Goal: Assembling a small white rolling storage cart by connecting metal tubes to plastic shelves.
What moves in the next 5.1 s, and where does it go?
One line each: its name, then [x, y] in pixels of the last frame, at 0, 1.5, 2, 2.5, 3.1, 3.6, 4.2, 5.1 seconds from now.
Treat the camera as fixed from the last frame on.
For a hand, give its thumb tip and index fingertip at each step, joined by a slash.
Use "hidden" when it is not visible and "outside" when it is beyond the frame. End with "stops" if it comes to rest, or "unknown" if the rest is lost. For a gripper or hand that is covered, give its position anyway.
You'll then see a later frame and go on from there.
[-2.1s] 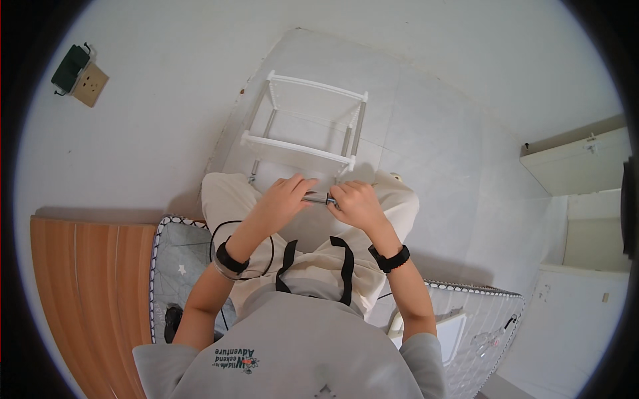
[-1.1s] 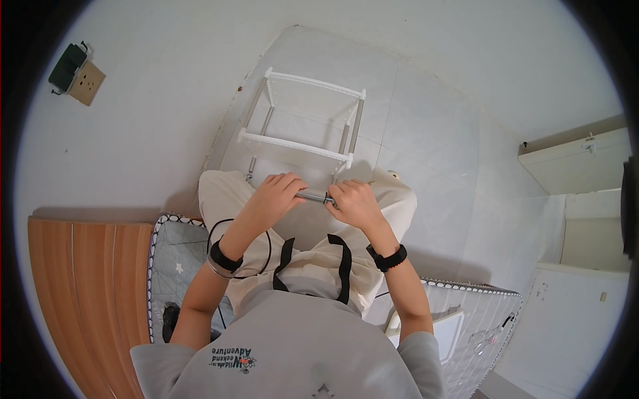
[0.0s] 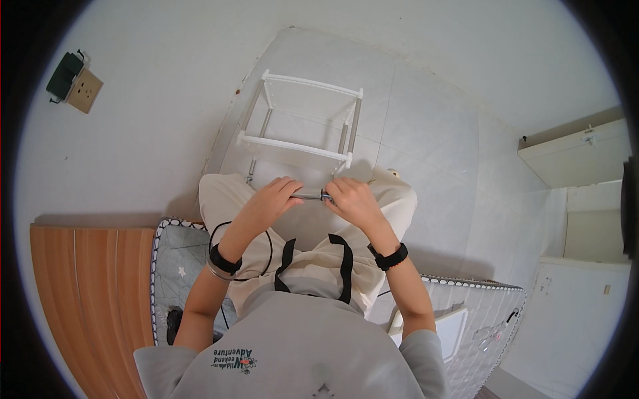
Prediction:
short metal tube: [307, 196] [309, 162] [341, 192] [466, 276] [416, 339] [419, 339] [419, 339] hidden
caster wheel: [327, 197] [358, 178] [352, 181] [472, 287] [425, 345] [433, 350] hidden hidden
left hand: [299, 203]/[300, 186] [312, 177]/[302, 163] [331, 209]/[336, 180] [288, 182]/[292, 165] [295, 181]/[299, 170] [285, 179]/[289, 169] [282, 179]/[285, 173] [251, 119]/[246, 116]
right hand: [327, 199]/[334, 193] [349, 165]/[344, 158] [342, 173]/[341, 164] [472, 276]/[475, 277] [422, 336]/[424, 343] [434, 343]/[433, 347] [472, 320]/[475, 317] [361, 124]/[358, 130]

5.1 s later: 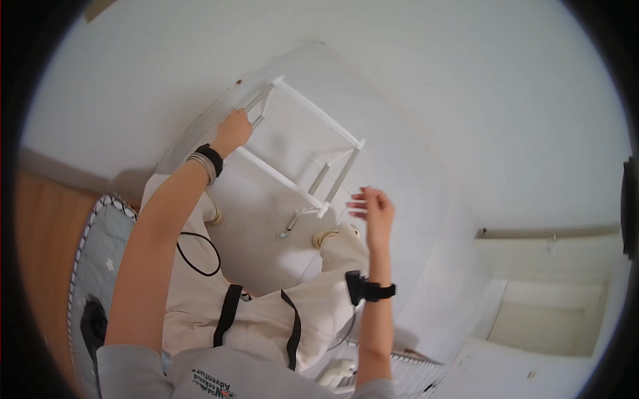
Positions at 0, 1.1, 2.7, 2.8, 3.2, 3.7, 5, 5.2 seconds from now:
white rolling cart frame: [298, 150] [289, 164] [337, 171] [338, 170] [333, 166] [313, 141] [279, 145] [276, 142]
left hand: [247, 123]/[243, 117] [230, 135]/[223, 128] [276, 165]/[265, 164] [277, 164]/[266, 164] [274, 168]/[260, 171] [268, 187]/[256, 192] [286, 199]/[291, 193] [282, 196]/[287, 191]
right hand: [370, 189]/[361, 192] [323, 234]/[333, 224] [366, 216]/[365, 218] [366, 215]/[365, 217] [365, 212]/[366, 213] [350, 199]/[361, 195] [322, 227]/[328, 218] [316, 217]/[321, 206]

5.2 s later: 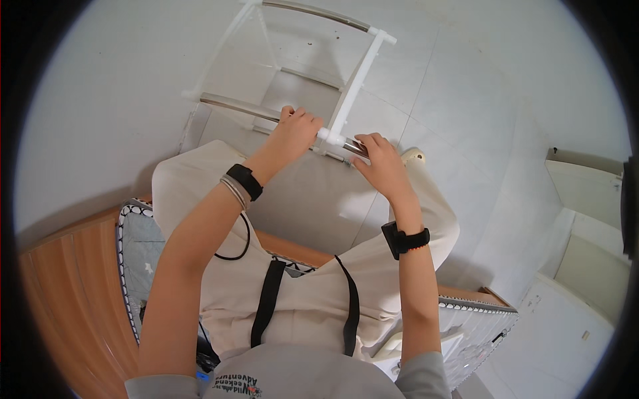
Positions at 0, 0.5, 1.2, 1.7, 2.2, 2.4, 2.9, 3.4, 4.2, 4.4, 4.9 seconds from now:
white rolling cart frame: [295, 75] [295, 69] [316, 78] [314, 82] [310, 87] [308, 88] [312, 91] stops
left hand: [309, 136]/[314, 129] [310, 137]/[307, 128] [358, 136]/[337, 138] [366, 138]/[336, 140] [362, 134]/[336, 138] [362, 134]/[339, 137] [357, 134]/[337, 133] stops
right hand: [357, 155]/[360, 139] [331, 149]/[345, 141] [353, 163]/[359, 161] [354, 160]/[361, 160] [359, 157]/[363, 157] [362, 153]/[366, 153] [347, 162]/[359, 168] [357, 153]/[362, 156] [348, 160]/[359, 161] [350, 157]/[356, 157] [360, 152]/[366, 152]

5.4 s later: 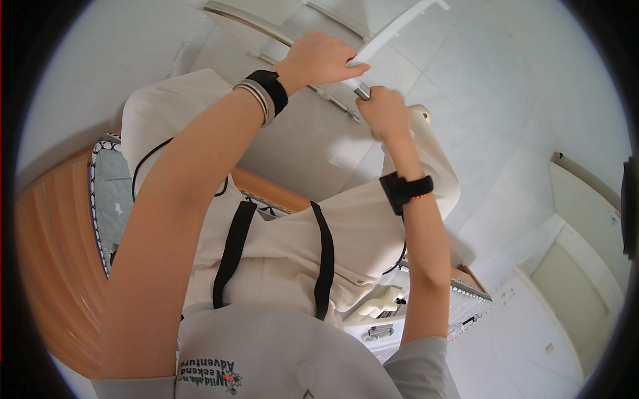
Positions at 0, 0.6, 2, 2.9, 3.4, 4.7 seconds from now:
left hand: [365, 70]/[336, 68] [363, 69]/[335, 69] [387, 57]/[366, 57] [383, 57]/[364, 57] stops

